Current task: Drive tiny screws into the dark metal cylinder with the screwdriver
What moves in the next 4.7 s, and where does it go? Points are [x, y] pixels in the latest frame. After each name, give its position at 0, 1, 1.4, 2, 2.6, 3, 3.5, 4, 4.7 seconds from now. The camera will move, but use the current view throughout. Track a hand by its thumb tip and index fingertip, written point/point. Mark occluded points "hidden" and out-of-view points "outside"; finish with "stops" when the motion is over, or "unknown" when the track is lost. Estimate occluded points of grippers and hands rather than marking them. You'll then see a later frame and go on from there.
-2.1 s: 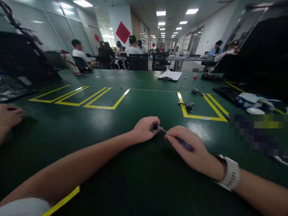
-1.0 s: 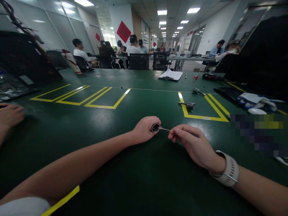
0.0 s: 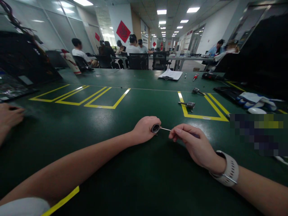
purple-handled screwdriver: [179, 133] [182, 133] [180, 136] [176, 140] [179, 139] [177, 134] [177, 136] [177, 131] [177, 132]
right hand: [176, 130]/[172, 134] [177, 129]/[176, 136] [178, 135]/[173, 140] [169, 142]/[163, 141] [172, 139]/[170, 146] [174, 131]/[168, 133] [173, 133]/[167, 137] [177, 127]/[173, 131] [176, 128]/[170, 131]

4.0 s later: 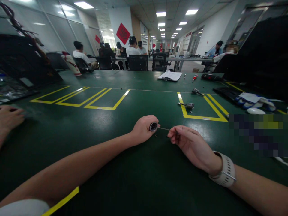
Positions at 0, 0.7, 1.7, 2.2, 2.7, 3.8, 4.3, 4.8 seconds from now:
dark metal cylinder: [153, 127] [153, 126] [152, 122] [144, 113] [142, 111] [140, 108] [140, 108] [144, 111]
purple-handled screwdriver: [177, 131] [176, 132] [179, 130] [176, 159] [168, 153] [157, 133] [158, 133] [164, 139]
left hand: [160, 126]/[155, 129] [159, 126]/[155, 129] [154, 123]/[153, 124] [151, 115]/[146, 114] [148, 111]/[145, 111] [145, 107]/[142, 109] [146, 108]/[143, 109] [146, 113]/[146, 110]
right hand: [177, 128]/[172, 131] [175, 129]/[169, 131] [179, 127]/[175, 131] [176, 188]/[168, 171] [166, 175]/[162, 162] [156, 145]/[153, 140] [159, 143]/[152, 142] [168, 148]/[159, 149]

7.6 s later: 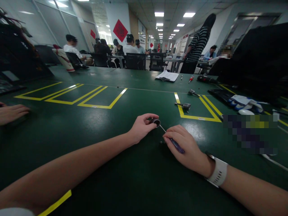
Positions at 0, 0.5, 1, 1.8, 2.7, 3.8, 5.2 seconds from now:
purple-handled screwdriver: [170, 138] [169, 140] [185, 131] [182, 150] [169, 142] [169, 140] [178, 147]
right hand: [167, 140]/[162, 139] [166, 143]/[161, 143] [180, 119]/[186, 133] [174, 147]/[177, 158] [166, 144]/[161, 141] [165, 143]/[161, 141] [169, 143]/[175, 153]

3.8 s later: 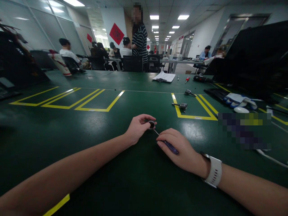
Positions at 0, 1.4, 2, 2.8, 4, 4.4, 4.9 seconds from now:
purple-handled screwdriver: [164, 141] [172, 147] [167, 138] [167, 139] stops
right hand: [160, 144]/[156, 142] [163, 143]/[169, 153] [163, 142]/[158, 138] [162, 142]/[158, 139] [163, 143]/[157, 141] stops

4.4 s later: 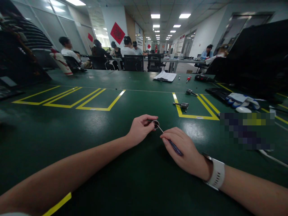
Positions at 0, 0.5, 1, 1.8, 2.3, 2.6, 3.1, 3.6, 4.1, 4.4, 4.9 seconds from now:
dark metal cylinder: [154, 125] [154, 124] [152, 122] [146, 117] [145, 119] [146, 122] [145, 121] [144, 121] [145, 121] [145, 119] [144, 119]
purple-handled screwdriver: [169, 139] [169, 140] [168, 140] [170, 126] [165, 128] [165, 130] [165, 128] [165, 124] [165, 126] [168, 127] [165, 128]
left hand: [156, 124]/[158, 119] [156, 124]/[158, 118] [154, 121]/[155, 117] [150, 122]/[147, 112] [151, 122]/[147, 121] [151, 122]/[147, 123] [149, 121]/[147, 122] stops
right hand: [165, 143]/[158, 140] [165, 142]/[158, 140] [165, 144]/[158, 140] [165, 126]/[164, 127] [160, 127]/[157, 129] [160, 127]/[156, 130] [161, 127]/[157, 128] [165, 122]/[161, 123] [165, 123]/[162, 124] [166, 123]/[164, 125] [162, 127]/[157, 127]

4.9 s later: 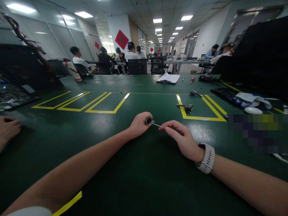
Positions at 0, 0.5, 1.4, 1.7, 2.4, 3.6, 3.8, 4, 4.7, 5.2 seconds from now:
right hand: [166, 128]/[161, 128] [163, 132]/[159, 131] [167, 125]/[163, 125] [166, 128]/[161, 130] [167, 126]/[163, 127] [167, 125]/[163, 127] [168, 124]/[165, 125] [167, 125]/[164, 126] [167, 125]/[164, 127] [169, 124]/[167, 126]

